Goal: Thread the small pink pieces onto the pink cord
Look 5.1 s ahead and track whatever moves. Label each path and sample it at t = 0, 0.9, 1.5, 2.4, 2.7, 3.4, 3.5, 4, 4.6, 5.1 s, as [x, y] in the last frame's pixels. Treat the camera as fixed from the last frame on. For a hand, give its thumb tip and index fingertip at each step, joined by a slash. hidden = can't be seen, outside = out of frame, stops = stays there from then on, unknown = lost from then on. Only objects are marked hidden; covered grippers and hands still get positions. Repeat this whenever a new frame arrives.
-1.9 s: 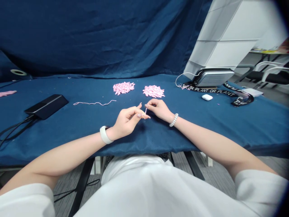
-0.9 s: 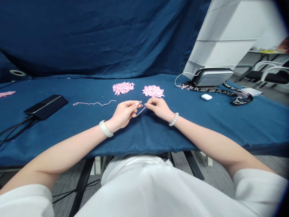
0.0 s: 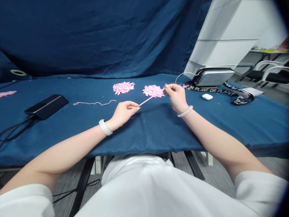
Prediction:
pink cord: [150, 98] [148, 98] [145, 97] [147, 99] [150, 102] [150, 104] [151, 105] [145, 99] [144, 109] [148, 107]
left hand: [141, 108]/[140, 108] [137, 101]/[136, 107] [133, 97]/[133, 105] [138, 101]/[137, 106] [138, 102]/[138, 113] [135, 109]/[140, 118] [140, 115]/[139, 126] [127, 90]/[135, 101] [138, 102]/[144, 104] [143, 109]/[145, 111]
right hand: [164, 84]/[165, 91] [161, 89]/[162, 93] [160, 91]/[162, 96] [158, 95]/[159, 98] [158, 94]/[160, 98] [157, 94]/[156, 97] [157, 92]/[157, 95] [157, 93]/[165, 97] [148, 102]/[153, 106] [154, 96]/[159, 100]

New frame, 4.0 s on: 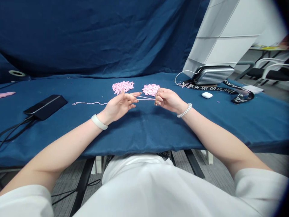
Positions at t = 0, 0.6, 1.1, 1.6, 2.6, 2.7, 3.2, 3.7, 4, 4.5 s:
pink cord: [144, 98] [143, 108] [147, 105] [139, 110] [141, 108] [141, 108] [141, 112] [142, 110] [143, 113] [142, 110]
left hand: [126, 89]/[134, 100] [138, 101]/[143, 103] [142, 108]/[145, 110] [139, 102]/[143, 98] [144, 109]/[142, 111] [144, 109]/[142, 112] [144, 109]/[143, 112] [145, 111]/[144, 117] [147, 114]/[146, 117] [146, 112]/[145, 116]
right hand: [157, 92]/[164, 95] [148, 101]/[152, 104] [153, 95]/[158, 99] [143, 103]/[147, 107] [142, 107]/[144, 110] [143, 107]/[145, 109] [142, 108]/[143, 109] [142, 109]/[143, 111] [141, 111]/[143, 112] [145, 106]/[141, 106]

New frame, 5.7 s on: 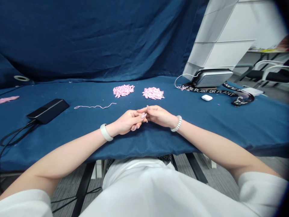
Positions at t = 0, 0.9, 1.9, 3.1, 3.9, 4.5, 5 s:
pink cord: [144, 115] [144, 114] [147, 111] [139, 107] [143, 116] [145, 118] [143, 114]
left hand: [148, 115]/[145, 123] [146, 119]/[144, 121] [145, 118]/[147, 120] [140, 107]/[140, 107] [145, 118]/[143, 120] [146, 120]/[143, 120] [144, 113]/[142, 114]
right hand: [147, 109]/[138, 113] [144, 108]/[144, 112] [149, 101]/[149, 106] [143, 106]/[145, 111] [142, 112]/[142, 115] [142, 109]/[145, 118] [142, 111]/[145, 116]

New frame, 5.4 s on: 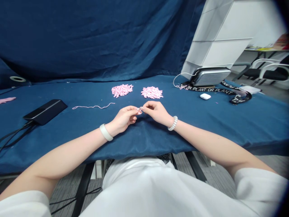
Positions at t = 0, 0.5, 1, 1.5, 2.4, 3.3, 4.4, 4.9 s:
right hand: [141, 108]/[143, 112] [141, 113]/[139, 114] [141, 112]/[140, 112] [142, 114]/[140, 115] [144, 114]/[140, 114] [143, 107]/[146, 113] [143, 110]/[142, 114] [141, 112]/[140, 115]

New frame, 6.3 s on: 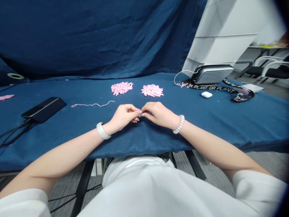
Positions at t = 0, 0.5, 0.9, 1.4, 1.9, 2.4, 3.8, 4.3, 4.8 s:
pink cord: [140, 113] [141, 110] [141, 108] [142, 106] [141, 106] [140, 108] [142, 109] [140, 107] [147, 96]
left hand: [143, 112]/[141, 113] [136, 107]/[135, 107] [136, 106]/[134, 106] [135, 106]/[137, 106] [140, 107]/[141, 108] [141, 109]/[139, 112] [141, 111]/[141, 109] [139, 108]/[138, 109] [133, 111]/[138, 104]
right hand: [142, 114]/[142, 115] [141, 114]/[140, 114] [143, 111]/[144, 113] [144, 105]/[143, 108] [140, 106]/[139, 106] [140, 109]/[137, 109] [139, 108]/[145, 113] [141, 103]/[143, 111] [147, 96]/[151, 101]

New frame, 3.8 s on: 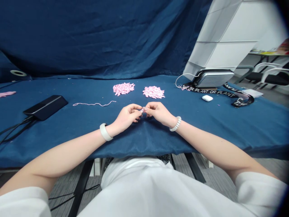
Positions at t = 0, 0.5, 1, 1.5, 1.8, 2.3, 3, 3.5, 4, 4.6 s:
pink cord: [144, 110] [142, 108] [149, 97] [163, 93] hidden hidden hidden hidden hidden hidden
pink cord: [94, 104] [94, 104] [94, 104] [94, 104] [94, 104] [93, 104] [97, 105] [117, 113] [140, 109] [150, 104]
left hand: [143, 112]/[143, 110] [141, 109]/[140, 110] [135, 112]/[140, 105] [137, 108]/[142, 113] [129, 104]/[127, 103] [115, 100]/[114, 101] [120, 101]/[120, 102] [140, 115]/[143, 114] [139, 112]/[141, 113] [135, 103]/[134, 110]
right hand: [142, 109]/[146, 114] [144, 104]/[145, 112] [149, 97]/[153, 102] [164, 94]/[165, 92] [162, 96]/[161, 93] [158, 99]/[157, 95] [149, 108]/[145, 105] [139, 119]/[139, 119] [158, 96]/[157, 97] [168, 89]/[166, 92]

